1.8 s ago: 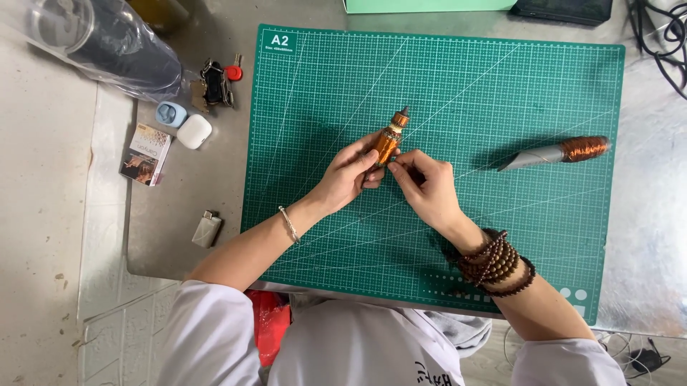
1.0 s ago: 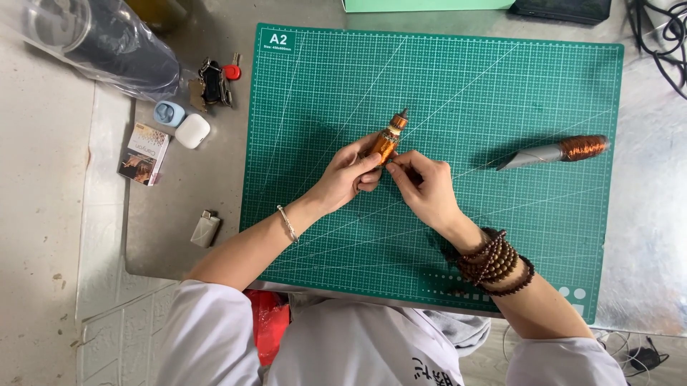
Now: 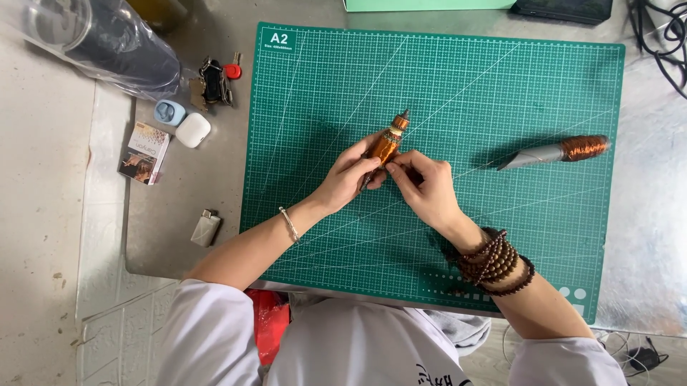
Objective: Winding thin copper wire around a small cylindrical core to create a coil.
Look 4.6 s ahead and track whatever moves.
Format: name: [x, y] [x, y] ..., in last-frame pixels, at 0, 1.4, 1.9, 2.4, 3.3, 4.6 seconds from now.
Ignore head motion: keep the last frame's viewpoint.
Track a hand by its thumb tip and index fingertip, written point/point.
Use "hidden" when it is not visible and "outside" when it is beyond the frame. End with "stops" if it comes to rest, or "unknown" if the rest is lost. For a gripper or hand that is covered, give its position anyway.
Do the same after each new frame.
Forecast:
right hand: [391, 166]/[391, 172] [627, 90]/[553, 56] unknown

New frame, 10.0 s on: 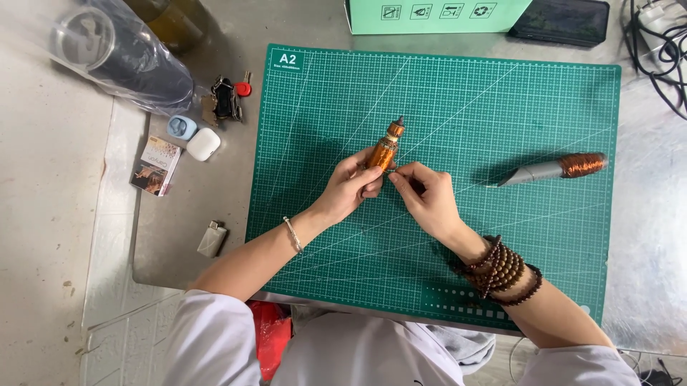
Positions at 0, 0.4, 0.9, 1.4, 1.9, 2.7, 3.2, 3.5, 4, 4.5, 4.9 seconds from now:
copper-wound motor armature: [382, 157] [381, 154] [383, 156] [381, 156] [360, 143] [343, 130] [343, 132] [365, 148] [383, 158] stops
left hand: [382, 169]/[391, 147] [379, 164]/[389, 145] [380, 167]/[391, 150] [379, 168]/[391, 148] [358, 155]/[369, 135] [341, 144]/[353, 124] [343, 145]/[354, 123] [369, 163]/[375, 139] [379, 170]/[386, 148] [378, 170]/[390, 148] [382, 174]/[392, 154]
right hand: [393, 177]/[393, 184] [396, 178]/[395, 178] [415, 177]/[414, 183] [426, 170]/[426, 176] [445, 161]/[447, 166] [463, 151]/[466, 158] [467, 151]/[465, 140] [401, 189]/[394, 158] [392, 179]/[390, 182] [397, 174]/[396, 178] [396, 175]/[396, 180]

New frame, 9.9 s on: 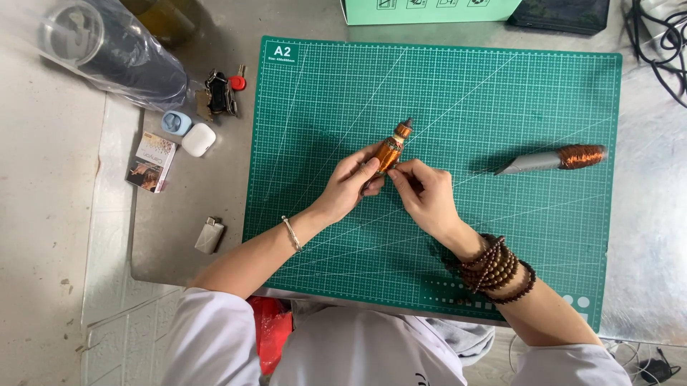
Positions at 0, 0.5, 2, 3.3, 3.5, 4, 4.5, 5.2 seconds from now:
left hand: [376, 161]/[388, 144] [372, 154]/[387, 139] [387, 171]/[390, 144] [378, 161]/[392, 144] [377, 159]/[390, 143] [384, 171]/[391, 148] stops

